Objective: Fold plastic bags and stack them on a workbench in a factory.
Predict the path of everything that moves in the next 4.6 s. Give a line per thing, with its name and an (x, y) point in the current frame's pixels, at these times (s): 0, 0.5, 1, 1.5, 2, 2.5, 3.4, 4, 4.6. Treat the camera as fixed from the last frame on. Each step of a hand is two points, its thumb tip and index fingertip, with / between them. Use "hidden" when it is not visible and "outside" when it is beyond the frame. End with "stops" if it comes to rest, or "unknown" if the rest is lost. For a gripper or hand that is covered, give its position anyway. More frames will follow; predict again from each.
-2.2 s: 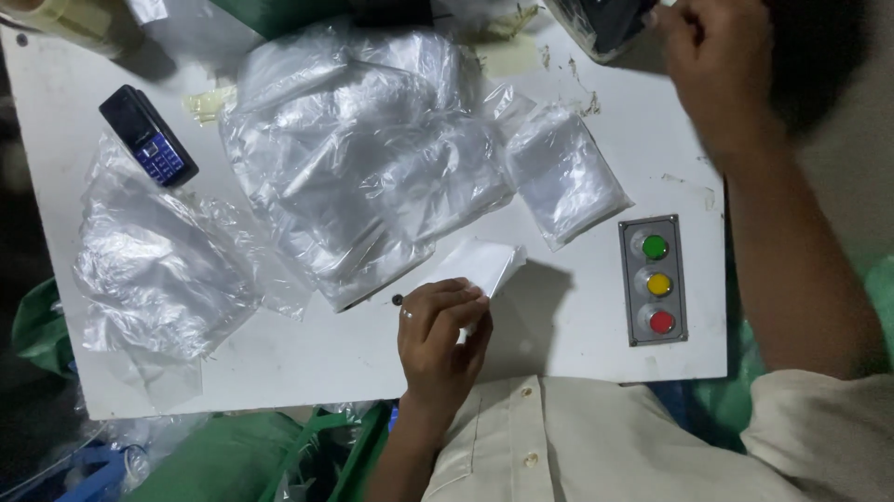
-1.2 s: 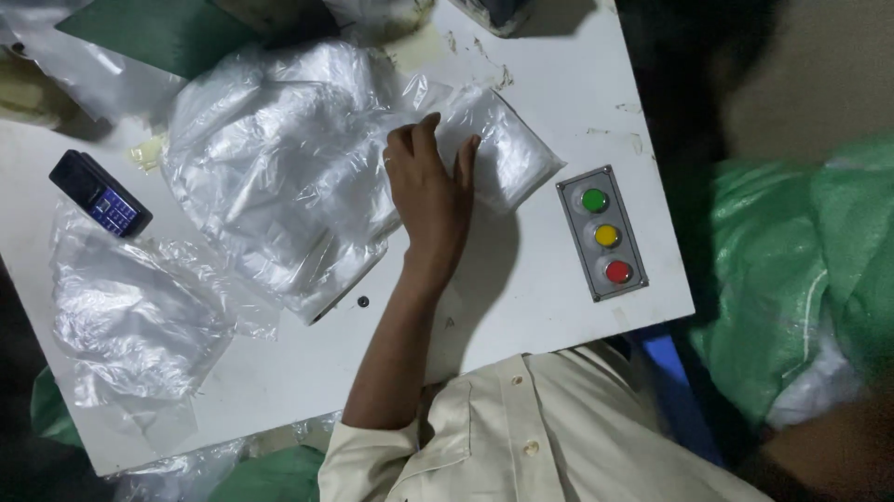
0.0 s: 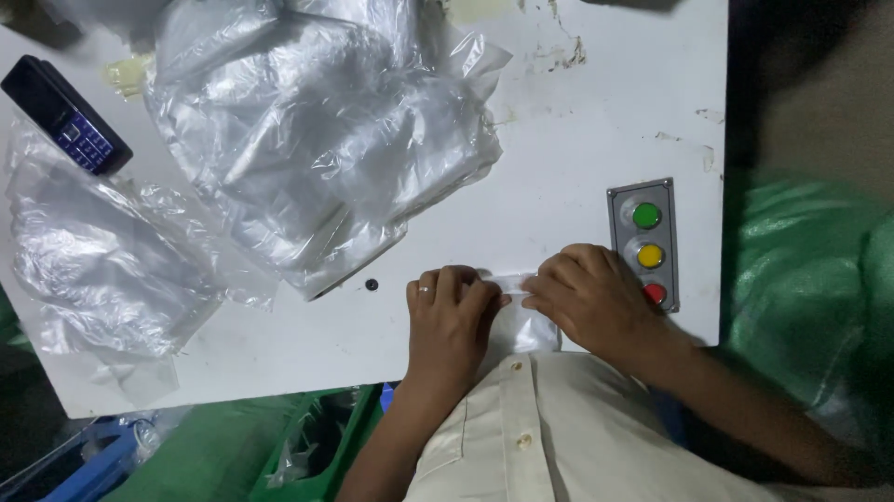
folded plastic bag packet: (517, 310) (492, 312) (452, 272) (466, 254) (475, 239) (527, 250) (563, 182) stops
bundle of translucent plastic bags: hidden hidden hidden hidden hidden hidden outside outside (585, 152)
bundle of translucent plastic bags: hidden hidden hidden hidden hidden hidden outside outside (392, 291)
left hand: (504, 297)/(489, 292) (480, 309)/(471, 314) (468, 313)/(464, 322) (488, 298)/(483, 305) (510, 291)/(505, 295) (526, 281)/(512, 290) outside outside (429, 291)/(356, 274)
right hand: (521, 296)/(527, 283) (576, 179)/(578, 169) unknown

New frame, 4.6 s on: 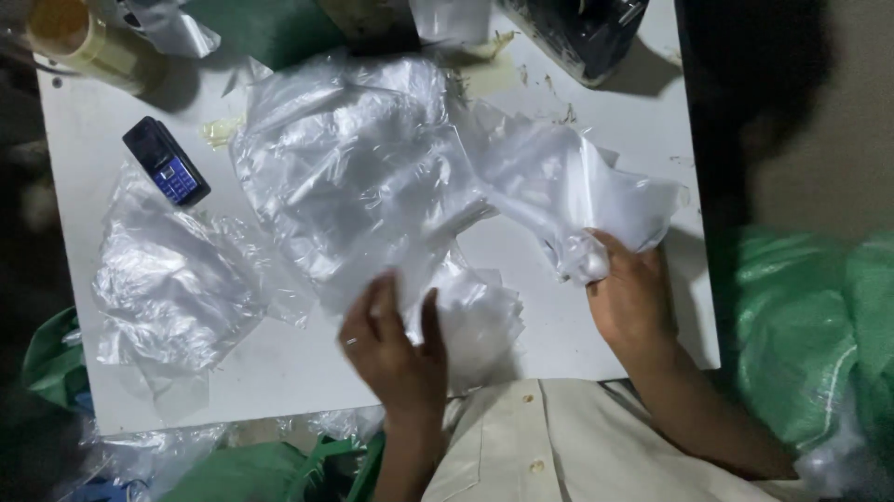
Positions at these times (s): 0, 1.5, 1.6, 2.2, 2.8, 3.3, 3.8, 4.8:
bundle of translucent plastic bags: (580, 188) (637, 288) (594, 232) (553, 279) (547, 406) (581, 265) (547, 245) (561, 238)
clear plastic wrapper bag: (268, 272) (268, 272) (268, 272) (268, 272) (268, 272) (268, 272) (268, 272) (263, 328)
left hand: (453, 294)/(394, 275) (570, 283)/(579, 273) (566, 279)/(553, 286) (514, 337)/(514, 318) (528, 427)/(510, 359) (515, 326)/(495, 300) (328, 327)/(329, 327) (270, 337)/(267, 339)
right hand: (592, 233)/(603, 202) (652, 335)/(640, 292) (678, 364)/(666, 264) (588, 325)/(584, 239) (573, 389)/(546, 386) (576, 295)/(574, 283) (523, 307)/(525, 279) (546, 242)/(553, 236)

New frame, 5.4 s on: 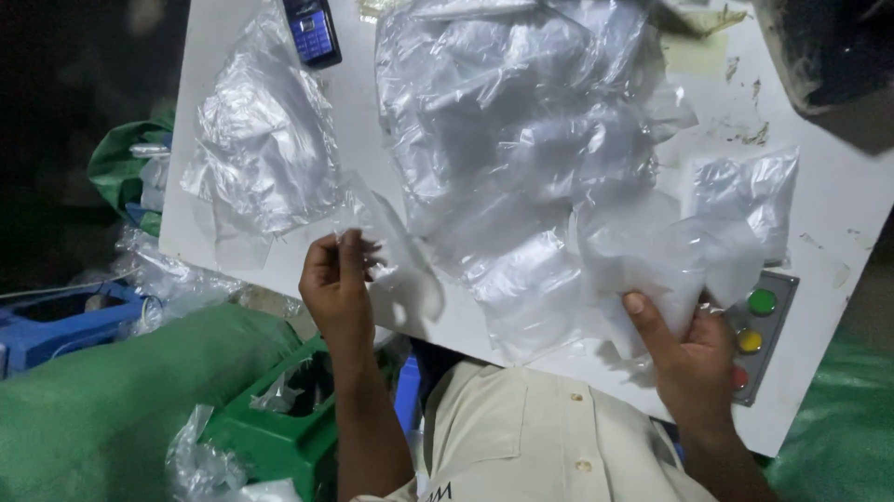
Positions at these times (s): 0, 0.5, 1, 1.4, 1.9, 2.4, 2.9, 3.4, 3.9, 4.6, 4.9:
bundle of translucent plastic bags: (664, 272) (631, 283) (637, 277) (607, 284) (716, 236) stops
bundle of translucent plastic bags: (517, 272) (517, 272) (517, 272) (517, 272) (517, 272) (525, 270) (579, 370) (605, 301) (614, 300) (627, 296) (595, 306)
clear plastic wrapper bag: (380, 237) (557, 261) (635, 267) (613, 284) (725, 239) stops
clear plastic wrapper bag: hidden hidden hidden hidden hidden hidden hidden hidden hidden (302, 175) (385, 211)
left hand: (356, 237)/(357, 240) (530, 261)/(540, 291) (648, 298)/(637, 295) (736, 379)/(734, 356) (472, 278)/(422, 259) (517, 246)/(473, 245) (562, 412)/(539, 414) (561, 336)/(528, 292) (325, 200)/(318, 204) (298, 195)/(299, 212) (400, 233)/(391, 234)
right hand: (630, 306)/(641, 282) (609, 317)/(619, 295) (644, 318)/(658, 279) (655, 349)/(659, 353) (603, 295)/(617, 255) (576, 283)/(599, 233) (613, 412)/(618, 400) (605, 321)/(612, 300) (600, 322)/(611, 284) (616, 305)/(634, 273) (588, 317)/(600, 283)

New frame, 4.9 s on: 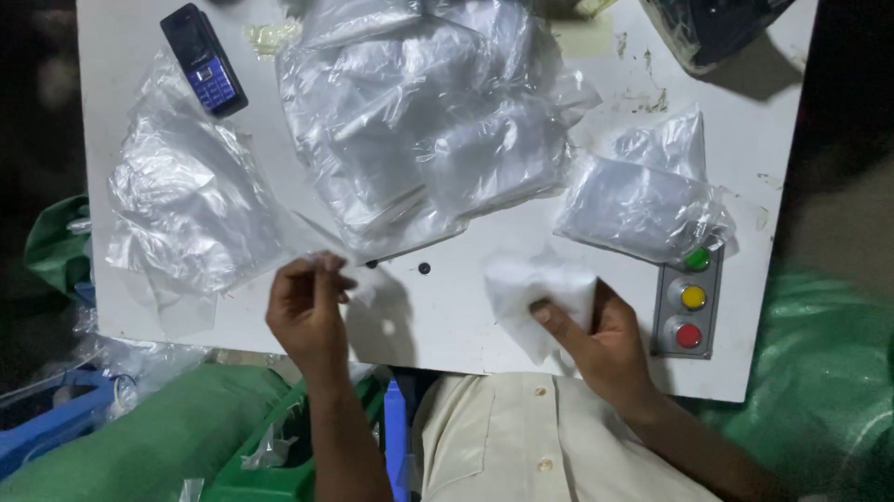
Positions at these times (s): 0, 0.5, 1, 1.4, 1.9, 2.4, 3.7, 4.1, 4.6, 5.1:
bundle of translucent plastic bags: (538, 297) (497, 294) (531, 286) (520, 253) (523, 233) (505, 259) (492, 289) (509, 322) (513, 319) (506, 275)
clear plastic wrapper bag: (319, 244) (471, 281) (495, 253) (518, 253) (523, 233) (505, 259) (492, 289) (509, 322) (513, 319) (506, 275)
left hand: (339, 263)/(330, 266) (464, 266)/(474, 282) (525, 291)/(515, 290) (556, 306)/(548, 300) (533, 285)/(528, 269) (478, 255)/(486, 240) (484, 286)/(477, 269) (498, 305)/(489, 295) (490, 301)/(481, 297) (491, 299)/(488, 305)
right hand: (534, 309)/(541, 272) (518, 310)/(510, 287) (535, 284)/(549, 252) (552, 298)/(528, 306) (591, 27)/(597, 20) (538, 197)/(530, 215) (508, 342)/(496, 312) (514, 308)/(515, 293) (517, 292)/(515, 274) outside/(822, 12)

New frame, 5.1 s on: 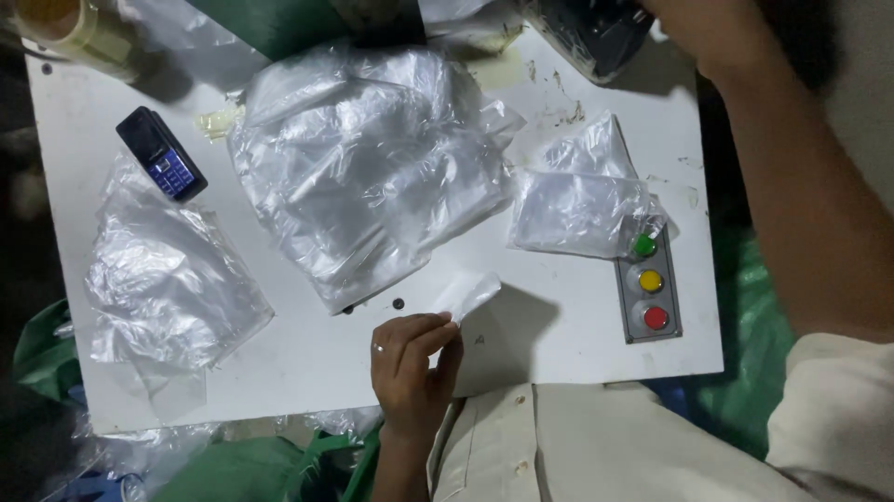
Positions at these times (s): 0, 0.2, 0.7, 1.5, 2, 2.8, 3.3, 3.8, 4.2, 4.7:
bundle of translucent plastic bags: (580, 213) (580, 213) (580, 213) (548, 284) (533, 274) (511, 318) (516, 330) (463, 271) (494, 249) (583, 231)
bundle of translucent plastic bags: (461, 300) (465, 300) (523, 265) hidden hidden hidden hidden hidden hidden hidden
clear plastic wrapper bag: (587, 215) (587, 215) (587, 215) (550, 282) (534, 271) (511, 317) (516, 330) (463, 270) (494, 249) (583, 231)
clear plastic wrapper bag: (461, 300) (465, 300) (523, 265) hidden hidden hidden hidden hidden hidden hidden
left hand: (455, 324)/(452, 331) (466, 327)/(463, 332) (544, 300)/(540, 302) (542, 274)/(524, 257) (525, 281)/(522, 245) (498, 311)/(493, 296) (490, 319)/(482, 316) (489, 308)/(484, 307) (530, 283)/(529, 284) (477, 230)/(474, 221)
right hand: (678, 0)/(676, 17) (643, 7)/(663, 13) (548, 282)/(560, 307) (814, 334)/(880, 316) (533, 366)/(530, 319) (522, 323)/(513, 285) (532, 285)/(523, 252) (649, 3)/(675, 38) (573, 202)/(590, 227) (582, 216)/(592, 196)

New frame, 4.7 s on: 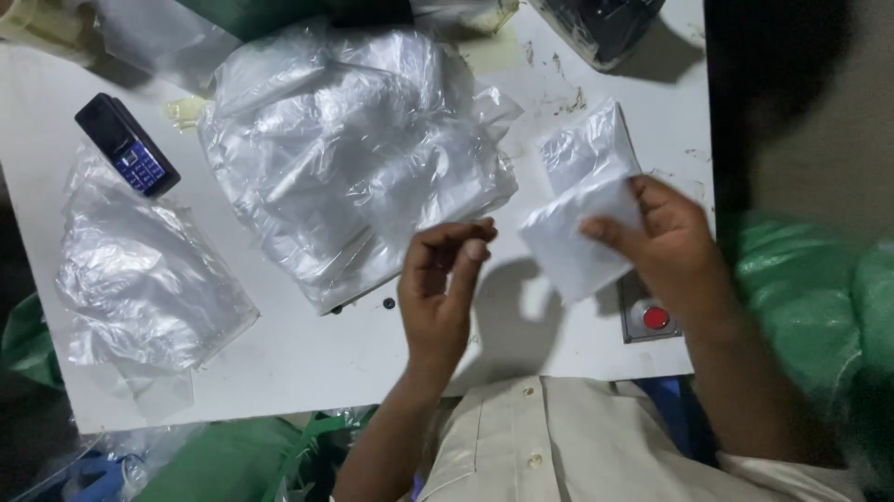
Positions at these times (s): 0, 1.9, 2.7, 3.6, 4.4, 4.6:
bundle of translucent plastic bags: (584, 240) (581, 178) stops
clear plastic wrapper bag: (584, 240) (581, 178) stops
bundle of translucent plastic bags: hidden (622, 210) (526, 411) (522, 294) (507, 307) (504, 310)
left hand: (471, 244)/(469, 233) (423, 301)/(337, 279) (507, 440)/(485, 383) (231, 332)/(222, 335) (233, 334)/(226, 338) (234, 328)/(235, 339)
right hand: (584, 225)/(595, 202) (637, 269)/(631, 230) (552, 386)/(518, 380) (505, 316)/(504, 282) (490, 328)/(500, 286) (489, 331)/(498, 293)

